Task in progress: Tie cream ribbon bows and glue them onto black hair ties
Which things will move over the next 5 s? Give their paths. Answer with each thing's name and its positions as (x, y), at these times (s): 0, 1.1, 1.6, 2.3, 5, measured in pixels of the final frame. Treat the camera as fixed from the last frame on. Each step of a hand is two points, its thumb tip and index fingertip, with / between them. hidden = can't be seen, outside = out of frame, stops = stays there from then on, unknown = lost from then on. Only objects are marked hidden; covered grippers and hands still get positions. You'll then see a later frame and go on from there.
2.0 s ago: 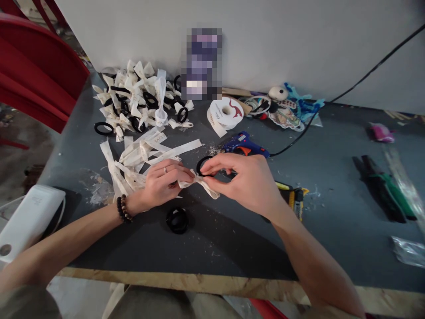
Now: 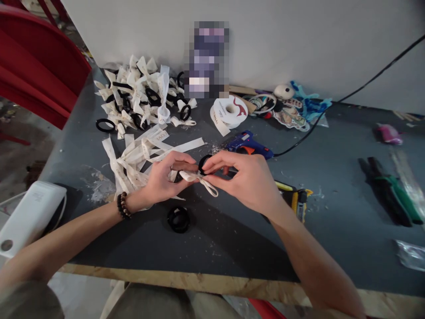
black hair tie: (206, 165) (203, 170) (200, 170) stops
left hand: (197, 186)/(193, 164) (195, 188)/(190, 168) (198, 187)/(180, 166) (199, 190)/(178, 166) (196, 187)/(175, 168)
right hand: (208, 176)/(204, 173) (203, 182)/(205, 175) (197, 179)/(200, 171) (195, 182)/(199, 172) (264, 194)/(223, 188)

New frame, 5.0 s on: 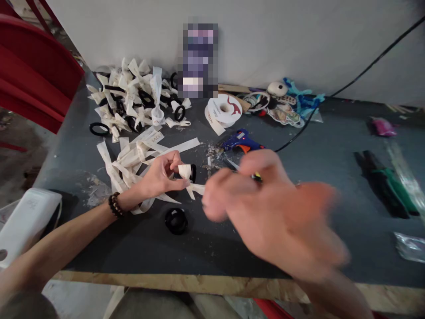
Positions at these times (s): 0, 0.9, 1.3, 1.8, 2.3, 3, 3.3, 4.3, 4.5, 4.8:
cream ribbon bow: (189, 182) (190, 177) (190, 178) (189, 174) (189, 172) (187, 171) (186, 171) (188, 163) (189, 161) (191, 158)
black hair tie: (193, 173) (189, 164) (191, 166) (197, 164) (195, 161) (192, 162) (191, 162) hidden hidden hidden
left hand: (192, 188)/(170, 170) (191, 182)/(174, 171) (194, 187)/(179, 171) (194, 180)/(181, 166) (192, 177)/(185, 154) (194, 180)/(175, 165) (193, 179)/(173, 165) (186, 166)/(174, 152) (184, 165)/(176, 149) (171, 146)/(183, 145)
right hand: (252, 195)/(214, 189) (192, 177)/(193, 178) (192, 180)/(194, 181) (192, 174)/(195, 178) (194, 170)/(195, 175) (193, 171)/(194, 174) (193, 170)/(191, 174) (202, 152)/(196, 157) (204, 150)/(198, 152) (220, 140)/(207, 139)

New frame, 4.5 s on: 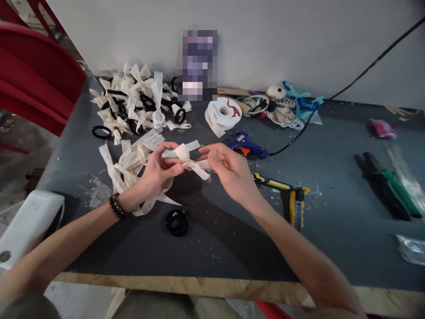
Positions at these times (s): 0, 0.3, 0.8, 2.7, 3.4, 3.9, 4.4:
cream ribbon bow: (190, 163) (192, 160) (198, 188) (162, 80) stops
cream ribbon strip: (177, 152) (177, 152) (177, 152) (174, 153) (169, 169) (187, 172) (175, 159)
left hand: (185, 167)/(177, 151) (172, 148)/(184, 148) (201, 183)/(197, 178) (135, 150)/(148, 163) (161, 164)/(169, 151) unknown
right hand: (205, 152)/(199, 154) (220, 143)/(208, 141) (249, 133)/(227, 137) (214, 151)/(200, 167) (183, 196)/(178, 153) (206, 174)/(203, 182) (212, 157)/(209, 164)

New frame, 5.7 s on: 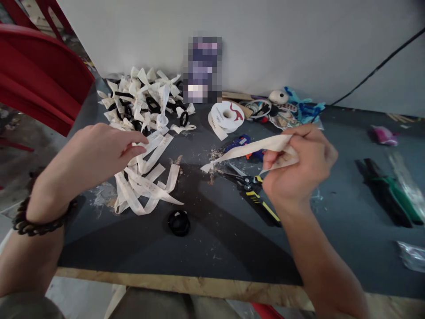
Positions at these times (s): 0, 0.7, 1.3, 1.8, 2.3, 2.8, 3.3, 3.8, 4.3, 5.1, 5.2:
cream ribbon strip: (258, 146) (190, 175) (188, 177) (191, 172) (190, 180) (184, 178) (177, 176) (195, 188) (188, 191) (183, 201) (183, 200)
left hand: (145, 146)/(150, 143) (178, 179)/(182, 184) (174, 173)/(173, 171) (181, 169)/(178, 178) (178, 178)/(175, 185) (149, 171)/(147, 178) (133, 171)/(132, 172) (184, 183)/(186, 193) (174, 191)/(170, 194) (178, 203)/(175, 205) (178, 202)/(174, 204)
right hand: (284, 136)/(278, 144) (213, 179)/(196, 176) (204, 180)/(192, 172) (208, 176)/(197, 169) (203, 178)/(199, 177) (215, 179)/(214, 187) (209, 182)/(212, 188) (202, 188)/(201, 195) (200, 191)/(202, 196) (188, 201)/(190, 205) (187, 201)/(191, 206)

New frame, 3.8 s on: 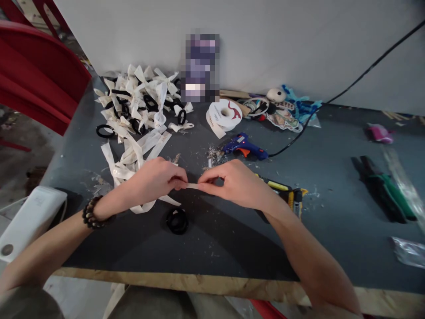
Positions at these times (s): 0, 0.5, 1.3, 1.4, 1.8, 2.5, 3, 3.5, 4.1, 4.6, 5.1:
cream ribbon strip: (193, 186) (185, 189) (181, 199) (181, 198) (182, 194) (182, 188) (180, 191) (181, 191) (206, 217) (214, 224) (183, 187)
left hand: (182, 182)/(183, 191) (172, 189)/(168, 193) (176, 202)/(173, 203) (176, 201)/(172, 203) (175, 195)/(168, 199) (173, 187)/(166, 193) (163, 191)/(157, 197) (161, 184)/(160, 193) (200, 271)/(195, 288) unknown
right hand: (199, 187)/(199, 193) (198, 189)/(200, 194) (185, 199)/(187, 204) (184, 199)/(189, 204) (188, 195)/(189, 199) (191, 193)/(192, 196) (191, 195)/(196, 200) (194, 194)/(199, 198) (199, 197)/(200, 202) (203, 197)/(204, 204) (200, 189)/(201, 195)

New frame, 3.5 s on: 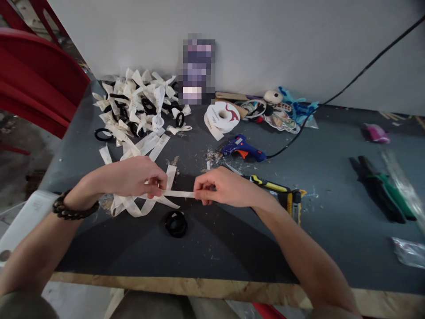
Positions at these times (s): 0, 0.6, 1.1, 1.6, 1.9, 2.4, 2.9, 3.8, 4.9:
cream ribbon strip: (180, 194) (204, 221) (212, 228) (182, 190) (181, 188) (184, 184) (188, 178) (189, 202) (191, 177)
left hand: (159, 187)/(158, 197) (198, 277)/(193, 294) unknown
right hand: (193, 197)/(198, 201) (197, 200)/(199, 205) (201, 200)/(202, 207) (198, 192)/(200, 198) (198, 190)/(202, 197) (205, 189)/(208, 193) (210, 181)/(212, 186) (201, 207)/(206, 209) (208, 174)/(208, 174)

